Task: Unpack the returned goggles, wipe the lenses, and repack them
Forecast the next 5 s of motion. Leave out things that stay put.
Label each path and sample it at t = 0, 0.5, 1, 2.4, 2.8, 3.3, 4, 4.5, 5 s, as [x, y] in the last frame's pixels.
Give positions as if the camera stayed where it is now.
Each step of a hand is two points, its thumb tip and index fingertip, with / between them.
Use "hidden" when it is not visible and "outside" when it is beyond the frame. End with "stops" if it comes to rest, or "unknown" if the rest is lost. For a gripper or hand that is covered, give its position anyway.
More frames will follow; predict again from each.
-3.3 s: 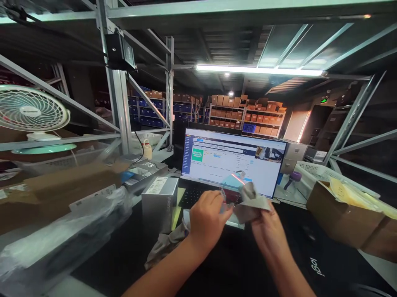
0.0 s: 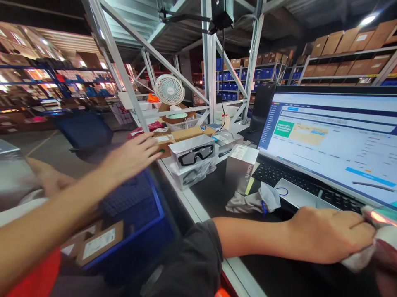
red mirrored goggles: [381, 221] [390, 230] outside [385, 203] [364, 197] outside outside outside [389, 215]
grey cleaning cloth: hidden hidden outside outside [356, 230] outside outside outside outside

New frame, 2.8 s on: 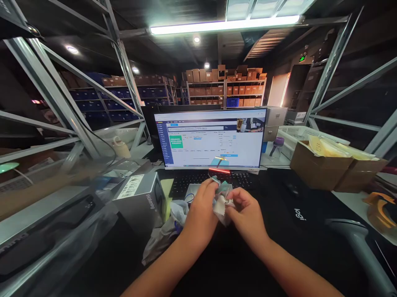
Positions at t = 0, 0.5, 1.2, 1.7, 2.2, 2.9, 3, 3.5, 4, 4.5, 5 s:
red mirrored goggles: [220, 179] [242, 189] [238, 183] [240, 184] [227, 186] [236, 186] [239, 186] [229, 179] [247, 189] [237, 183] [231, 178]
grey cleaning cloth: [223, 205] [251, 196] [242, 205] [259, 180] [244, 185] [244, 193] [250, 187] [230, 197] [257, 184] [267, 169] [228, 195]
left hand: [217, 198]/[220, 186] [227, 212]/[242, 198] [224, 209]/[238, 195] [225, 208]/[237, 195] [224, 205]/[231, 190] [221, 206]/[236, 192] [222, 208]/[240, 194] [221, 204]/[228, 189] [222, 210]/[240, 200] [218, 204]/[230, 193] [220, 204]/[230, 190]
right hand: [226, 209]/[228, 202] [249, 189]/[261, 185] [243, 199]/[257, 192] [259, 169]/[263, 165] [250, 182]/[249, 187] [240, 195]/[258, 195] [248, 187]/[262, 190] [223, 204]/[241, 204] [255, 177]/[255, 178] [272, 172]/[279, 167] [228, 211]/[217, 210]

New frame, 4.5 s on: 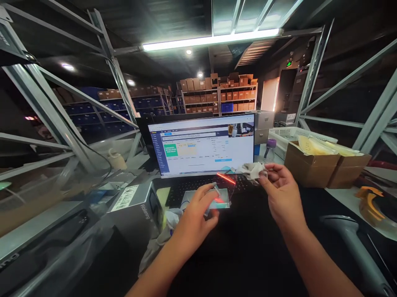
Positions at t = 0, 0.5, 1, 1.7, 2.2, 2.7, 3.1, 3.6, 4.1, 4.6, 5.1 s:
red mirrored goggles: [227, 186] [222, 182] [228, 186] [224, 186] [220, 188] [237, 195] [239, 208] [226, 188] [232, 187] [226, 187] [211, 182]
grey cleaning cloth: [253, 172] [219, 199] [243, 179] [221, 196] [221, 202] [229, 202] [233, 202] [223, 195] [230, 187] [243, 190] [214, 194]
left hand: [211, 209]/[221, 197] [212, 209]/[221, 194] [212, 210]/[224, 199] [213, 210]/[220, 195] [214, 213]/[218, 194] [220, 219]/[233, 204] [226, 215]/[235, 207] [214, 202]/[218, 194] [216, 205]/[220, 200] [212, 202]/[216, 200] [209, 201]/[214, 199]
right hand: [257, 174]/[265, 169] [220, 216]/[208, 214] [249, 174]/[255, 171] [224, 203]/[218, 195] [222, 211]/[217, 224] [224, 212]/[218, 217] [242, 205]/[239, 211] [227, 197]/[220, 192] [236, 184]/[230, 175] [248, 183]/[240, 177] [223, 208]/[208, 201]

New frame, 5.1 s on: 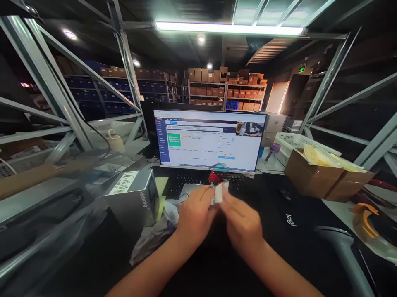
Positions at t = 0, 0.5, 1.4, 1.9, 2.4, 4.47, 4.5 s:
red mirrored goggles: [217, 179] [223, 184] [226, 191] [234, 191] [224, 186] [280, 224] [281, 231]
grey cleaning cloth: [220, 192] [245, 180] [224, 207] [242, 196] [221, 211] [280, 235] [283, 239]
left hand: [212, 198]/[217, 196] [210, 203]/[219, 202] [217, 199]/[221, 198] [223, 206]/[229, 206] [220, 201]/[222, 202] [269, 228]/[278, 234] [270, 230]/[281, 238]
right hand: [228, 207]/[214, 198] [251, 185]/[251, 171] [219, 204]/[222, 210] [239, 190]/[239, 194] [218, 208]/[227, 217] unknown

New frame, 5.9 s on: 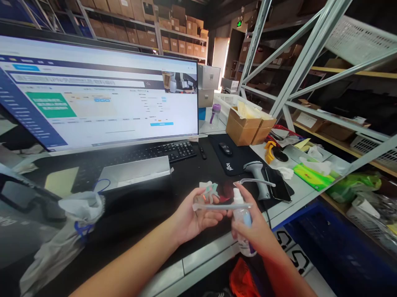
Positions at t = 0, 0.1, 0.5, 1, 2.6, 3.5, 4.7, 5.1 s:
red mirrored goggles: [220, 194] [219, 195] [221, 197] [217, 191] [207, 183] [218, 191] [222, 191] [216, 186]
grey cleaning cloth: [209, 191] [209, 190] [209, 192] [211, 188] [207, 190] [202, 188] [212, 185] [211, 183]
small blue spray bottle: [243, 223] [239, 211] [233, 210] [300, 204] [307, 177] stops
white tissue: [286, 172] [286, 172] [286, 172] [286, 172] hidden [216, 189] [215, 199] [213, 196]
left hand: [206, 190]/[218, 201] [207, 191]/[219, 201] [212, 194]/[221, 205] [207, 192]/[216, 198] [195, 181]/[207, 194] [214, 199]/[218, 205] [217, 206]/[219, 220] [216, 203]/[216, 214]
right hand: [233, 222]/[235, 184] [232, 217]/[233, 186] [233, 216]/[227, 190] [297, 197]/[313, 181] [287, 167]/[287, 169] [227, 198]/[217, 194] [216, 209]/[210, 204] [219, 199]/[209, 203]

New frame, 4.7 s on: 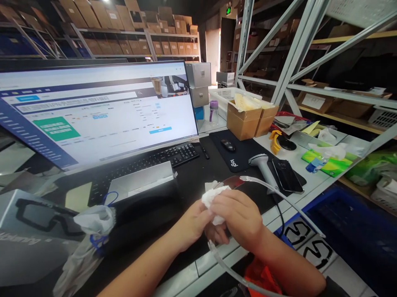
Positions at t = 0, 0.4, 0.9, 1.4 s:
red mirrored goggles: [223, 191] [217, 187] [216, 185] [205, 176]
grey cleaning cloth: [212, 186] [211, 185] [209, 192] [209, 196]
white tissue: [215, 202] [211, 200] [221, 189] [258, 207]
left hand: [219, 209]/[224, 221] [217, 206]/[220, 215] [215, 199]/[217, 199] [207, 209]/[205, 197]
right hand: [218, 212]/[210, 208] [219, 202]/[209, 207] [229, 191]/[217, 191] [270, 210]/[259, 208]

